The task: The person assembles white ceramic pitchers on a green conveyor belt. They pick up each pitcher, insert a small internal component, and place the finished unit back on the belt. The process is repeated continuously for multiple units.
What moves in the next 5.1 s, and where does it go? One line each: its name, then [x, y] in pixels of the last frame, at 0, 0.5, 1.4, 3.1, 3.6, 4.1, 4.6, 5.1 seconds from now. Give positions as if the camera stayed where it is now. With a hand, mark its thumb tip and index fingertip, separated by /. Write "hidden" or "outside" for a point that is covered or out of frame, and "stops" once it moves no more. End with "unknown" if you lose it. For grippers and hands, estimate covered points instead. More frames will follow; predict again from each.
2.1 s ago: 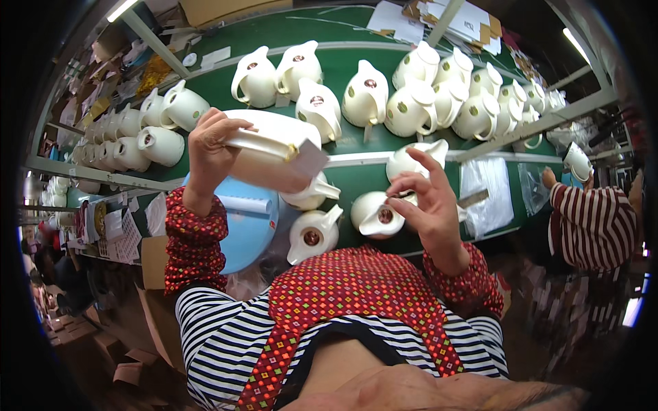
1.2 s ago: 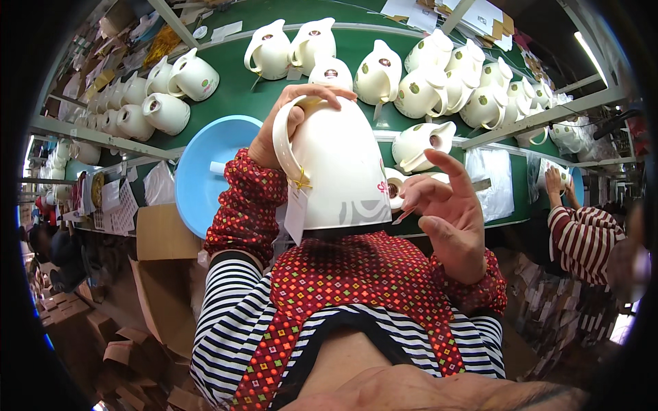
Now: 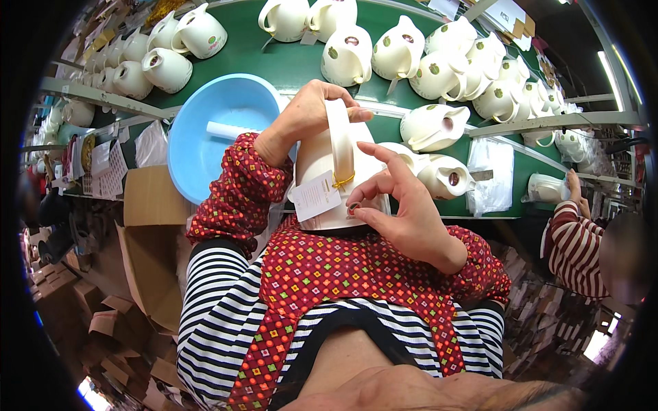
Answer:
white pitcher with hang tag: [337, 173] [337, 176] [284, 59] [199, 23] stops
white pitcher with hang tag: [285, 17] [285, 17] [285, 17] [182, 56] [172, 138] [222, 27] [235, 44] [235, 44]
strip of red and green stickers: [230, 132] [230, 132] [230, 132] [230, 132] [212, 113] [272, 40] [310, 40] [306, 127]
left hand: [365, 118]/[354, 117] [366, 119]/[353, 119] [302, 58]/[303, 54] [172, 76]/[157, 54] [173, 149]/[158, 136] [220, 31]/[218, 21] [255, 64]/[253, 22] [281, 149]/[290, 126]
right hand: [360, 213]/[361, 148] [349, 213]/[361, 137] [393, 178]/[424, 133] [277, 130]/[274, 118] [245, 128]/[250, 127] [319, 100]/[325, 76] [358, 120]/[366, 74] [346, 159]/[348, 136]

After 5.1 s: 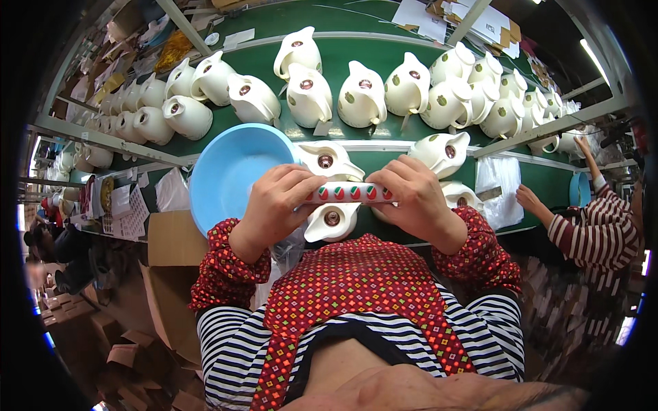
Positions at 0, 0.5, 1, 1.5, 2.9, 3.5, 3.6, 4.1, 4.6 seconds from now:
white pitcher with hang tag: [253, 100] [253, 100] [253, 100] [253, 100] [253, 100] [257, 98] [254, 100] [251, 109] [332, 210]
strip of red and green stickers: [347, 192] [373, 206] [373, 210] [363, 216] [314, 183] [213, 184] stops
small round sticker: hidden hidden hidden [376, 192] [349, 197] [377, 188] [380, 188] [370, 186] [343, 252]
left hand: [317, 202]/[324, 181] [329, 209]/[331, 198] [359, 208]/[361, 193] [353, 200]/[355, 199] [316, 181]/[320, 176] [259, 116]/[253, 90] [257, 104]/[250, 93] [209, 82]/[234, 79] [334, 151]/[343, 161]
right hand: [375, 204]/[375, 185] [384, 208]/[385, 195] [391, 208]/[397, 201] [397, 197]/[391, 189] [360, 198]/[365, 138] [386, 191]/[405, 134] [389, 192]/[410, 136] [377, 184]/[408, 108] [348, 248]/[348, 171]

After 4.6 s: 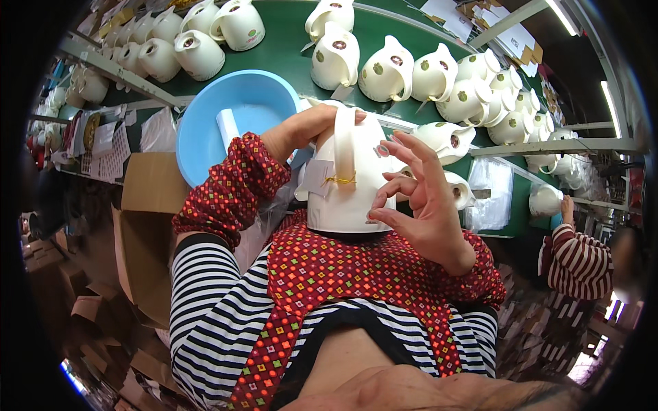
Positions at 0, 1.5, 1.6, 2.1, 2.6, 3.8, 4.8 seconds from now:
white pitcher with hang tag: [347, 175] [270, 22] [276, 25] [282, 45] stops
white pitcher with hang tag: [331, 15] [331, 15] [331, 15] [331, 15] [331, 18] [326, 137] [337, 160]
small round sticker: [382, 150] hidden hidden hidden hidden [377, 183] [343, 199]
left hand: [363, 114]/[364, 127] [282, 27]/[262, 20] [285, 32]/[272, 25] [287, 9]/outside [321, 35]/[332, 20] [310, 82]/[335, 91] [334, 110]/[345, 118]
right hand: [375, 216]/[394, 134] [380, 186]/[419, 124] [390, 173]/[418, 126] [410, 150]/[427, 123] [416, 161]/[443, 137] [377, 192]/[401, 110] [350, 205]/[344, 151]

